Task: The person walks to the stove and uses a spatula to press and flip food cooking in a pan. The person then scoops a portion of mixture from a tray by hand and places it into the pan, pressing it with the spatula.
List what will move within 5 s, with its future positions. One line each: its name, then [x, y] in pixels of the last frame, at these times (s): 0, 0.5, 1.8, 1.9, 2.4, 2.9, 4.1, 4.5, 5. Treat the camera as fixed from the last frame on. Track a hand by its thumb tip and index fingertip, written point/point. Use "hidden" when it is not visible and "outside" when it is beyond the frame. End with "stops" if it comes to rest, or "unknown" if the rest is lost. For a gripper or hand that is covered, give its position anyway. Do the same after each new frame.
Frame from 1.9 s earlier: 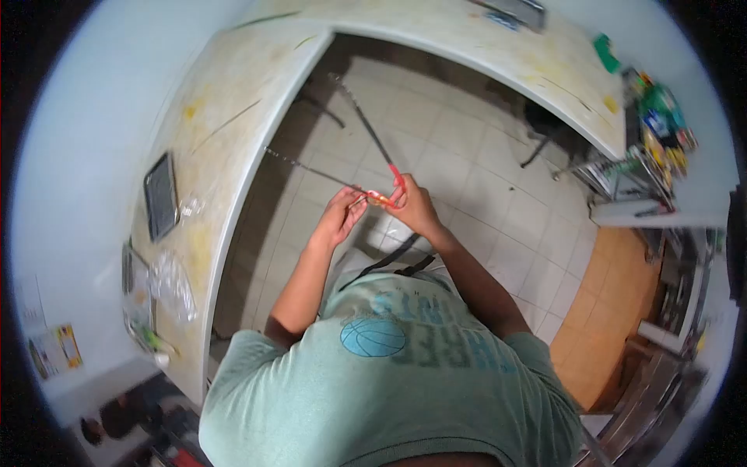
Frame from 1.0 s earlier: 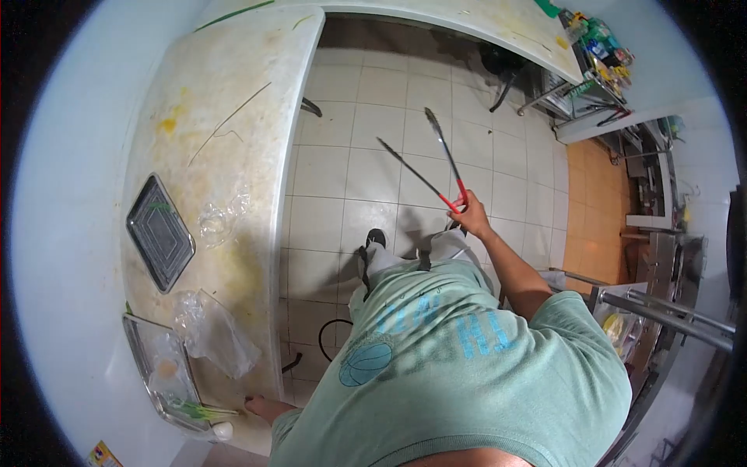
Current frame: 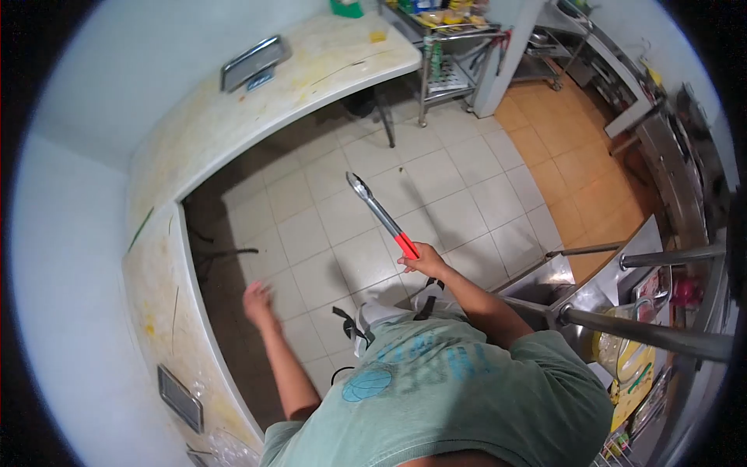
red-handled metal tongs: [384, 217] [480, 112] [660, 130] [670, 137] [701, 190] [702, 232] [707, 210] stops
left hand: [259, 290]/[256, 282] [484, 124]/[486, 126] [661, 134]/[659, 135] [670, 142]/[668, 143] [701, 188]/[700, 191] [693, 202]/[690, 203] [660, 122]/[657, 121] stops
right hand: [401, 260]/[404, 254] [490, 151]/[485, 150] [657, 138]/[654, 140] [668, 145]/[666, 146] [695, 189]/[694, 190] [702, 236]/[703, 242] [696, 163]/[694, 163] [699, 159]/[696, 158] [698, 159]/[695, 156]

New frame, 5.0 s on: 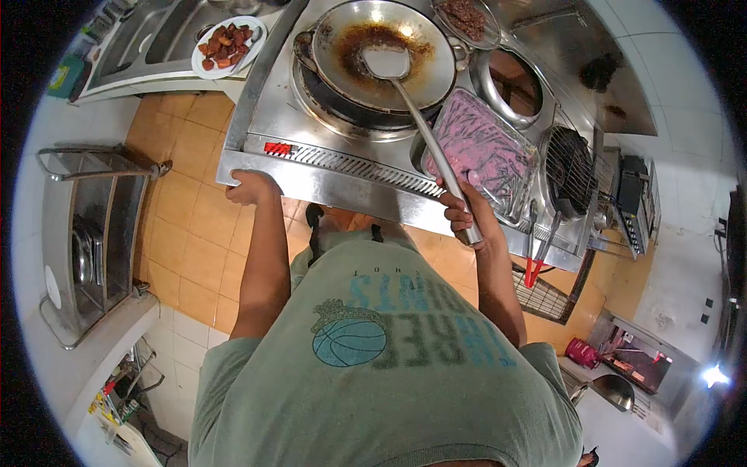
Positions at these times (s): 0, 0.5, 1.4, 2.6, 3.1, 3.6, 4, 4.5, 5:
long-handled metal spatula: [430, 140] [425, 135] [466, 113] [481, 129] [479, 127] [461, 128] [463, 136] [514, 132] [459, 111]
browned meat patty: [371, 61] [371, 61] [371, 61] [361, 56] [368, 47] [380, 37] [388, 58] [394, 64] [403, 44]
right hand: [462, 178]/[439, 183] [460, 177]/[440, 182] [484, 188]/[473, 192] [524, 159]/[505, 164] [526, 151]/[516, 162] [498, 172]/[478, 158] [497, 173]/[478, 157] [559, 148]/[550, 165] [510, 156]/[500, 145]

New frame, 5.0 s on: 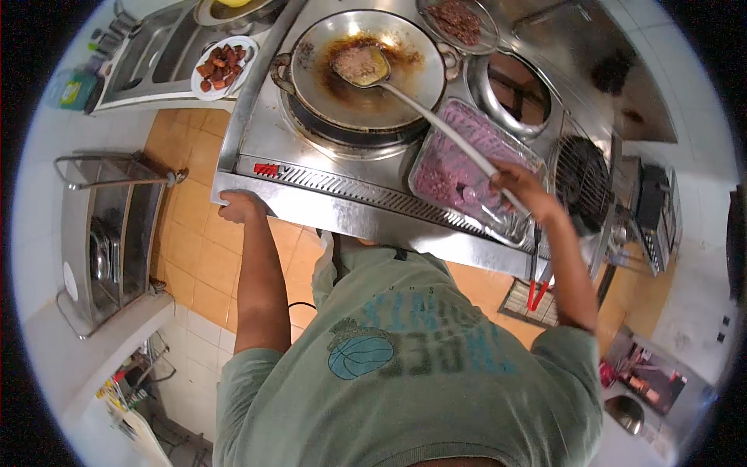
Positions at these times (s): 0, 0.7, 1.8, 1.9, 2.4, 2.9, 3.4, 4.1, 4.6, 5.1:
long-handled metal spatula: [441, 126] [412, 150] [399, 153] stops
browned meat patty: [356, 63] [362, 78] [347, 81] stops
right hand: [494, 176]/[487, 163] [455, 238]/[458, 207] [440, 248]/[445, 214] stops

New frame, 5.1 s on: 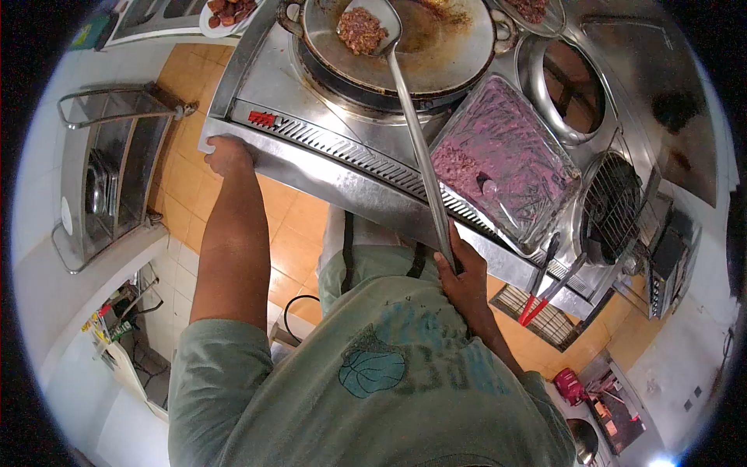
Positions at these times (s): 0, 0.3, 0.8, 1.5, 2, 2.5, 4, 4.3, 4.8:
long-handled metal spatula: [417, 133] [414, 139] [394, 159] [384, 179] [396, 160] [397, 166] [382, 170] stops
metal spoon: [501, 207] [501, 207] [501, 207] [501, 207] [518, 209] [532, 201] [465, 179] [485, 184] [486, 188]
browned meat patty: [361, 30] [362, 33] [367, 52] [396, 64] [404, 51] [408, 53] [399, 56] stops
scoop of pink minced meat: hidden hidden hidden hidden hidden hidden [451, 158] [472, 159] [476, 167]
left hand: [208, 140]/[216, 156] [207, 141]/[214, 157] [245, 160]/[244, 154] [387, 221]/[389, 234] [402, 222]/[401, 235] [403, 230]/[399, 248] [384, 234]/[380, 247] stops
right hand: [437, 255]/[452, 218] [430, 260]/[443, 222] [395, 270]/[412, 235] [495, 240]/[502, 225] [512, 220]/[515, 217] [519, 221]/[520, 209] [478, 201]/[472, 188] [499, 207]/[492, 191] [499, 208]/[494, 194]

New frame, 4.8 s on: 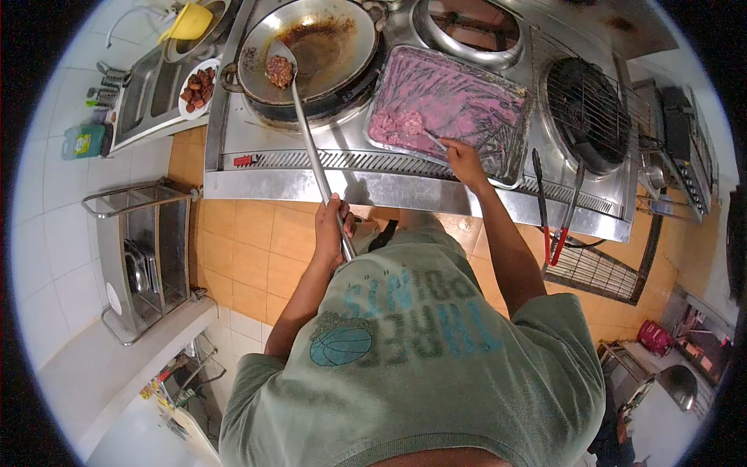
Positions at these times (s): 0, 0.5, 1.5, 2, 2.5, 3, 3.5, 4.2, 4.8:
long-handled metal spatula: [310, 146] [311, 147] [310, 146] [309, 147] [308, 146] [304, 144] [304, 143] [303, 144] [293, 143]
metal spoon: [431, 137] [429, 133] [419, 115] [422, 127] [399, 93] [313, 42] [315, 43] [321, 45] [325, 45]
browned meat patty: [279, 71] [278, 71] [274, 72] [272, 73] [268, 72] [254, 68] stops
scoop of pink minced meat: [410, 123] [407, 118] [397, 102] [403, 116] [374, 79] [303, 41] [304, 45] [309, 48] [310, 48]
left hand: [333, 192]/[339, 210] [335, 193]/[339, 209] [334, 194]/[339, 208] [334, 195]/[339, 209] [332, 195]/[340, 211] [334, 199]/[340, 214] [332, 200]/[337, 214] [333, 201]/[339, 212] [315, 204]/[324, 217]
right hand: [449, 147]/[440, 138] [449, 146]/[439, 137] [443, 127]/[433, 119] [443, 139]/[435, 133] [425, 103]/[414, 98] [330, 46]/[327, 41] [332, 48]/[328, 44] [335, 47]/[333, 44] [341, 43]/[337, 42]

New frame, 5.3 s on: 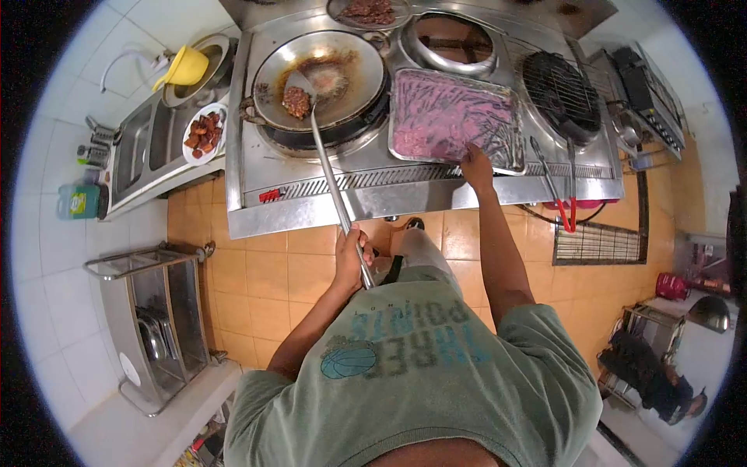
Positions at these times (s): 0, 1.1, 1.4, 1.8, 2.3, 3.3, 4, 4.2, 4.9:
long-handled metal spatula: [328, 173] [345, 173] [369, 117] [437, 38] [410, 33] [417, 37] [459, 53] [442, 76] [280, 108]
metal spoon: [458, 156] [482, 169] stops
browned meat patty: [296, 102] [286, 118] [296, 55] outside outside [382, 5] [382, 5] [382, 5] hidden
left hand: [354, 223]/[360, 239] [351, 205]/[362, 201] [315, 228]/[318, 226] [312, 241]/[313, 241] [316, 268]/[315, 269] [320, 276]/[318, 270] [314, 276]/[317, 270] [316, 276]/[319, 270] [300, 182]/[304, 176]
right hand: [466, 154]/[468, 140] [381, 241]/[375, 237] [414, 180]/[412, 180] [461, 79]/[460, 83] [411, 66]/[413, 65] [423, 85]/[433, 72] [478, 138]/[491, 115] [462, 165]/[471, 159] [318, 188]/[323, 173]

